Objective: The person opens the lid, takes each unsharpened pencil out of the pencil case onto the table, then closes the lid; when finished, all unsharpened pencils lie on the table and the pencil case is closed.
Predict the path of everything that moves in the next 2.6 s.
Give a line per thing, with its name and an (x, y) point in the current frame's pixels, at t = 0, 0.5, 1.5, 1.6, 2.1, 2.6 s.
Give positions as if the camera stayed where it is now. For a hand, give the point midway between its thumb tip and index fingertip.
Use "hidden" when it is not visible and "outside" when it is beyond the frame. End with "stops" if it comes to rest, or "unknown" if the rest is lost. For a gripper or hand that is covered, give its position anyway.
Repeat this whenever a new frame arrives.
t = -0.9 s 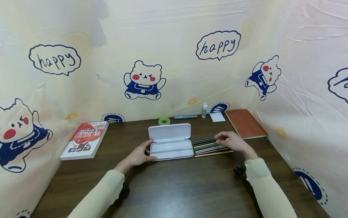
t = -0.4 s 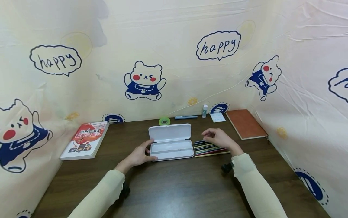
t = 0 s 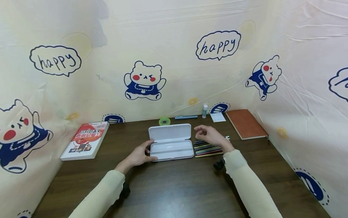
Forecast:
right hand: (189, 133) (185, 132) (186, 137) (185, 140) (183, 147) (183, 147)

